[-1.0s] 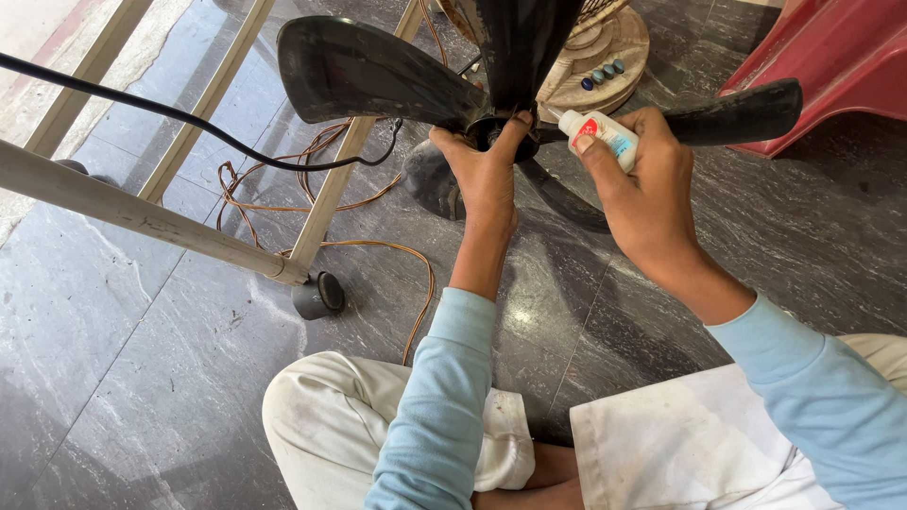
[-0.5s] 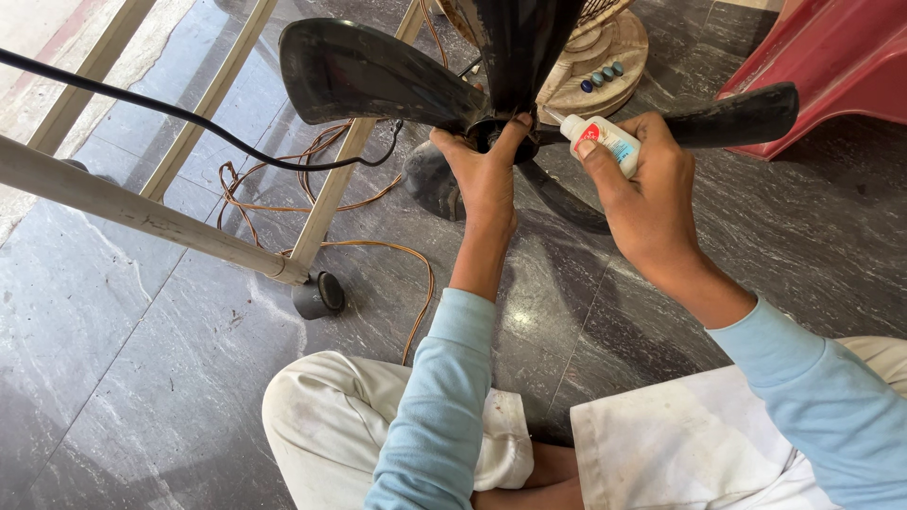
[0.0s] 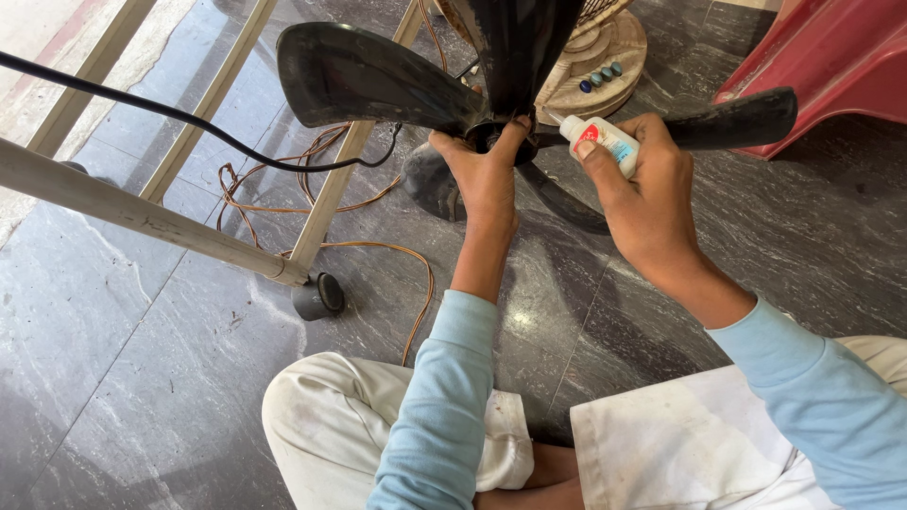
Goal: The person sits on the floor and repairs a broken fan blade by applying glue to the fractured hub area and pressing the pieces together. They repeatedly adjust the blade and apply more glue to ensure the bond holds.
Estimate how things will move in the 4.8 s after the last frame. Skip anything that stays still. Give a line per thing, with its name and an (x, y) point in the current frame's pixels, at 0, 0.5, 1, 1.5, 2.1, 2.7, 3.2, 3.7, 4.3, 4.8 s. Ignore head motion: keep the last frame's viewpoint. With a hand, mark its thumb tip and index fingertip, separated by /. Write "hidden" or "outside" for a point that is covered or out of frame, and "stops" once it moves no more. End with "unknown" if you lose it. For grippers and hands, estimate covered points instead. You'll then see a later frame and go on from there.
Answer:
small white glue bottle: (602, 142) (601, 144) (598, 145) (596, 140) (594, 138) (596, 134) (612, 114) (574, 193) (548, 243) (545, 242)
right hand: (583, 145)/(603, 151) (581, 145)/(602, 151) (580, 146)/(600, 151) (578, 141)/(599, 143) (576, 143)/(600, 147) (581, 138)/(601, 145) (595, 129)/(615, 118) (546, 205)/(558, 184) (532, 252)/(535, 232) (531, 253)/(542, 216)

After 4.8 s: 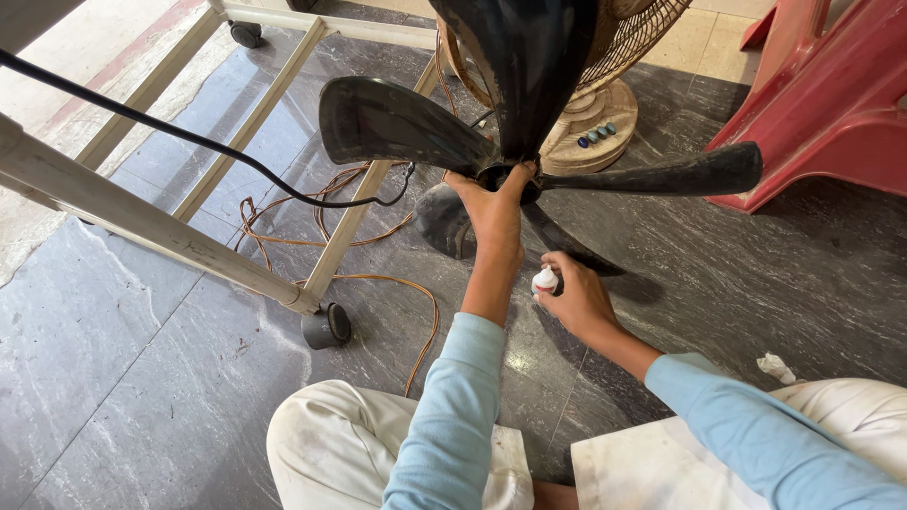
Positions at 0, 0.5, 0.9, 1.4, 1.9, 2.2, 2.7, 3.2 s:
right hand: (532, 295)/(542, 259) (549, 305)/(572, 254) (589, 182)/(595, 135) (555, 101)/(569, 57) (554, 104)/(560, 59) (552, 106)/(561, 59) (552, 108)/(558, 71) (551, 105)/(555, 69)

